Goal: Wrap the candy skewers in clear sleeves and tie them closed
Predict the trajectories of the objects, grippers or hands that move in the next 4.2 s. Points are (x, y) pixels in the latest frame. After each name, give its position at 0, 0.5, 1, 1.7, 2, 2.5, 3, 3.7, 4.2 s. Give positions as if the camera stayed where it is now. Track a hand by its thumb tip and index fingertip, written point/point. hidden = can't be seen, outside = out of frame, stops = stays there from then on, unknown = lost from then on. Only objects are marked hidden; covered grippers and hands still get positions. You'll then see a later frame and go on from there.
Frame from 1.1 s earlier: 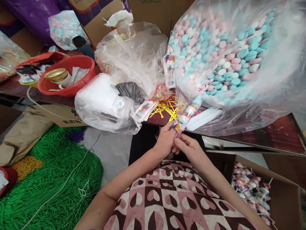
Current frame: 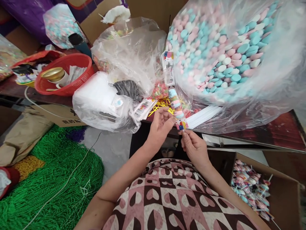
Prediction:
candy skewer in clear sleeve: (177, 107) (174, 109) (196, 123) (194, 116) (153, 100) (133, 100) (137, 100) (141, 102) (141, 103)
left hand: (176, 117)/(174, 112) (188, 121)/(185, 127) (198, 139)/(196, 147) (185, 130)/(181, 136) (153, 114)/(155, 121) (138, 107)/(143, 115) (142, 108)/(146, 115) stops
right hand: (183, 133)/(178, 134) (180, 136)/(176, 139) (204, 131)/(193, 122) (183, 122)/(186, 119) (162, 112)/(161, 113) (164, 108)/(164, 109) (168, 107)/(167, 107) (174, 104)/(173, 106) (173, 110)/(174, 111)

